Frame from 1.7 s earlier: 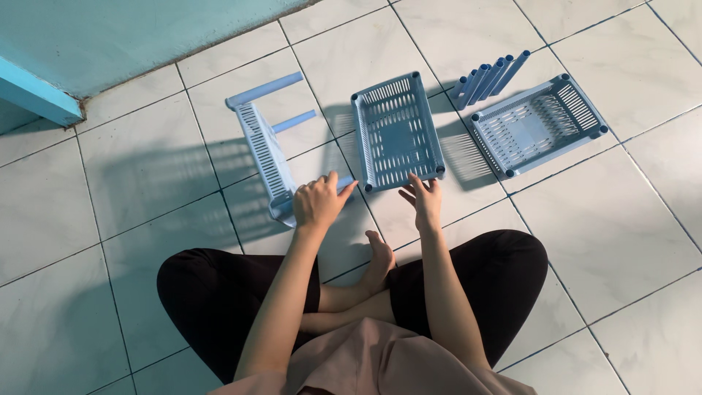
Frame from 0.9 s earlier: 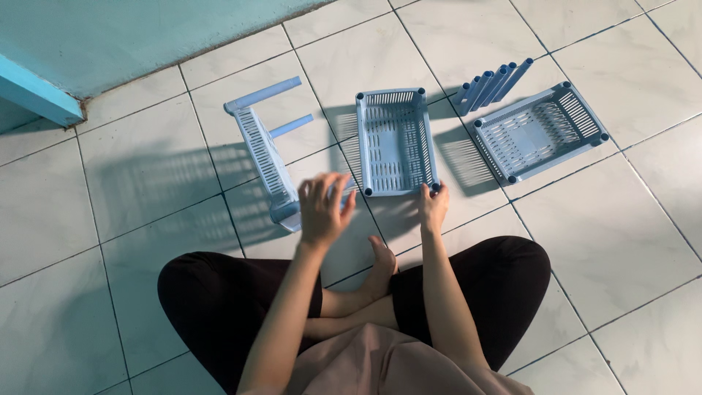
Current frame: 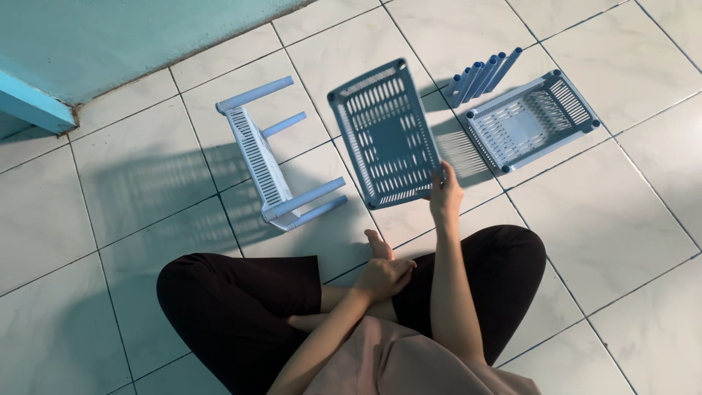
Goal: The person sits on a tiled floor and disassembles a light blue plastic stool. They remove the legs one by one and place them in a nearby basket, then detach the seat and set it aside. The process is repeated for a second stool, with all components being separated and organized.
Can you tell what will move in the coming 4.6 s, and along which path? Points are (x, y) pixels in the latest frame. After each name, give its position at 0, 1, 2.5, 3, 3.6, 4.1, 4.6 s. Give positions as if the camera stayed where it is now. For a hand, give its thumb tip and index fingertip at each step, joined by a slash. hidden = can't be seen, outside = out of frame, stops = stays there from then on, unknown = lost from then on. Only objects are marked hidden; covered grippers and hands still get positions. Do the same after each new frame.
light blue slotted basket tray: (386, 134) (571, 100) (530, 103) (528, 101) (532, 103) (520, 110) (519, 128)
left hand: (409, 271)/(410, 264) (411, 264)/(414, 258) (462, 94)/(444, 109) (463, 85)/(459, 100) (483, 124)/(463, 99) (476, 117)/(457, 98) (476, 114)/(462, 96)
right hand: (434, 172)/(440, 161) (546, 147)/(545, 153) (497, 147)/(496, 159) (496, 146)/(493, 149) (617, 100)/(608, 114) (593, 101)/(583, 108) (547, 62)/(545, 79)

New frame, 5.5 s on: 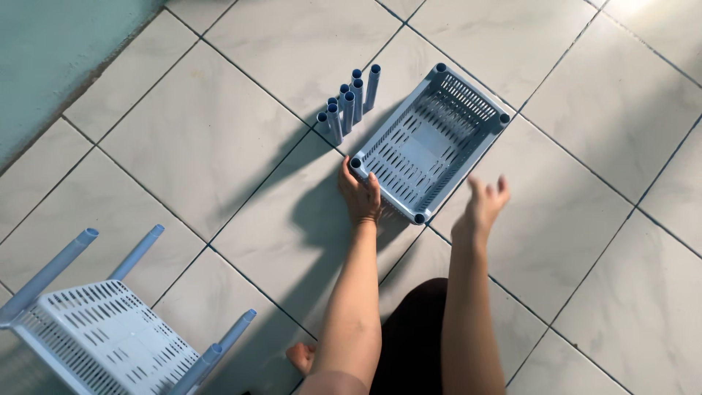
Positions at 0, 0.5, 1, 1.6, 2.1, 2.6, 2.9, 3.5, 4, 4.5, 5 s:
light blue slotted stool seat: (104, 340) (104, 340) (104, 340) (104, 340) (114, 343) (109, 322) (108, 328) (113, 325) (114, 326) (102, 339) (106, 331)
blue plastic tube leg: (195, 371) (195, 371) (195, 371) (195, 371) (195, 371) (195, 371) (182, 373) (198, 366) (203, 360) (199, 365) (222, 333)
left hand: (372, 174)/(345, 159) (368, 173)/(344, 157) (362, 202)/(346, 186) outside outside (168, 393)/(157, 384) outside/(156, 390) (174, 393)/(169, 393) (179, 391)/(174, 388) outside (174, 391)/(167, 393)
right hand: (472, 177)/(503, 175) (447, 182)/(451, 169) (471, 202)/(514, 199) (348, 368)/(350, 350) (346, 384)/(348, 366) outside outside outside/(186, 382) outside/(211, 379) outside (200, 374)/(212, 364)

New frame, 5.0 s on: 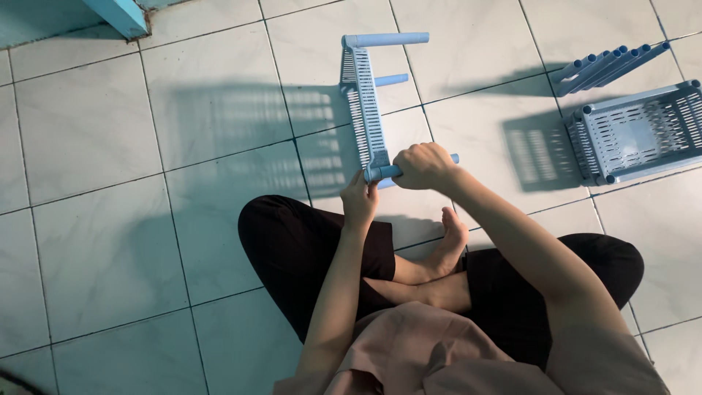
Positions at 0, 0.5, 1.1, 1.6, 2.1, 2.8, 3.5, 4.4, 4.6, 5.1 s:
blue plastic tube leg: (417, 166) (415, 167) (416, 171) (420, 175) (420, 173) (504, 174) (525, 175) (602, 182) (645, 138) (609, 75)
left hand: (376, 177)/(372, 175) (373, 176)/(370, 172) (374, 177)/(371, 175) (378, 180)/(374, 174) (377, 180)/(374, 174) (377, 180)/(369, 173) (418, 220)/(416, 207) (504, 201)/(506, 197) stops
right hand: (401, 176)/(410, 177) (394, 175)/(402, 160) (407, 177)/(404, 172) (409, 170)/(416, 189) (414, 181)/(416, 166) (494, 185)/(506, 164) (521, 185)/(531, 158) (619, 173)/(629, 168) (673, 128)/(673, 121) (616, 64)/(640, 62)

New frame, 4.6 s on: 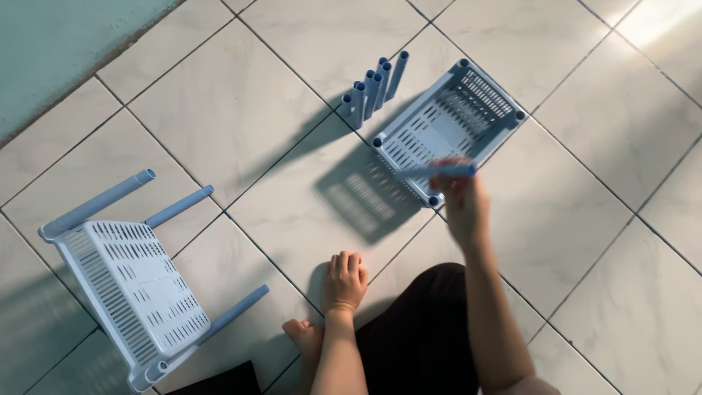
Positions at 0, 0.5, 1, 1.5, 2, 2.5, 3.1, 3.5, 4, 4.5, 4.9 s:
light blue slotted stool seat: (132, 298) (132, 298) (132, 298) (132, 298) (132, 298) (132, 298) (132, 298) (151, 290) (140, 305) (107, 356) outside
blue plastic tube leg: (437, 171) (390, 104) (382, 112) (379, 113) (387, 114) stops
blue plastic tube leg: (237, 311) (237, 311) (237, 311) (237, 311) (237, 311) (237, 311) (237, 311) (252, 303) (243, 323) (237, 346) (228, 359)
left hand: (359, 267)/(359, 262) (362, 264)/(360, 255) (362, 266)/(359, 255) (362, 265)/(359, 255) (363, 267)/(359, 257) (371, 263)/(360, 259) (193, 341)/(177, 332) (229, 320)/(213, 313) (202, 334)/(201, 333) (184, 365)/(187, 359) outside/(167, 378)
right hand: (441, 172)/(439, 164) (379, 105)/(398, 96) (373, 113)/(391, 101) (370, 116)/(387, 105) (370, 130)/(397, 95) (397, 213)/(421, 184) (304, 298)/(300, 281) (273, 316)/(244, 306) (265, 325)/(252, 314) (254, 338)/(241, 335) (246, 347)/(241, 341)

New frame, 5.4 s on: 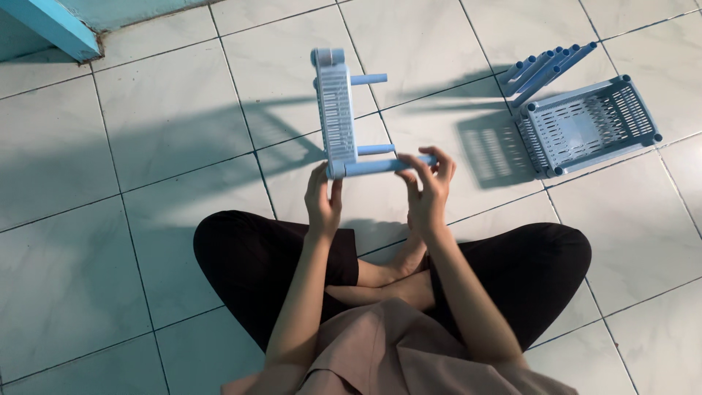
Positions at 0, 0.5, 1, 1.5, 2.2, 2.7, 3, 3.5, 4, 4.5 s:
light blue slotted stool seat: (335, 112) (338, 98) (338, 96) (337, 91) (338, 90) (334, 90) (334, 96) stops
blue plastic tube leg: (389, 166) (390, 150) (389, 139) (384, 138) (386, 140) (423, 143) (454, 142) (492, 163) (535, 164) (611, 109)
left hand: (340, 177)/(334, 165) (338, 162)/(335, 152) (338, 157)/(334, 148) (362, 155)/(350, 114) (350, 146)/(352, 123) (356, 142)/(346, 123) (356, 146)/(347, 120) (367, 156)/(339, 106) (459, 204)/(458, 202) (469, 209)/(465, 211)
right hand: (396, 171)/(401, 158) (400, 158)/(402, 141) (400, 148)/(401, 129) (380, 154)/(380, 131) (377, 152)/(385, 137) (415, 150)/(422, 136) (446, 161)/(455, 140) (493, 172)/(482, 159) (530, 165)/(521, 157) (603, 116)/(612, 110)

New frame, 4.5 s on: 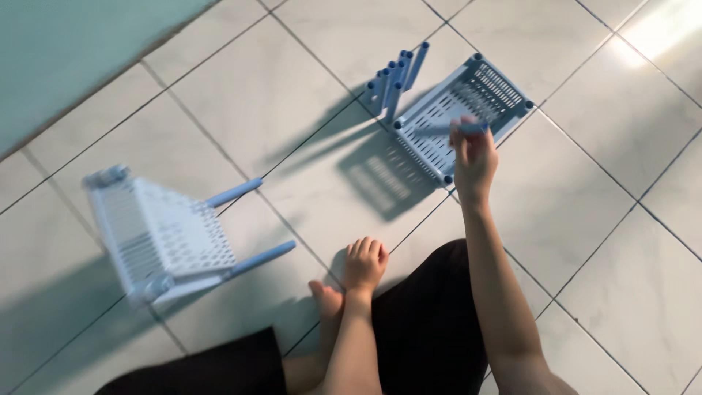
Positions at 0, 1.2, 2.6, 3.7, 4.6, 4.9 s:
light blue slotted stool seat: (159, 236) (159, 236) (159, 236) (159, 236) (162, 221) (131, 225)
blue plastic tube leg: (452, 129) (404, 93) stops
left hand: (382, 247)/(378, 251) (379, 247)/(376, 250) (378, 251)/(373, 252) (236, 274)/(225, 272) (227, 273)/(220, 264) (210, 276)/(205, 268)
right hand: (454, 130)/(461, 120) (404, 96)/(409, 81) (419, 99)/(423, 75) (348, 230)/(340, 224) (275, 252)/(265, 245) (272, 258)/(264, 249)

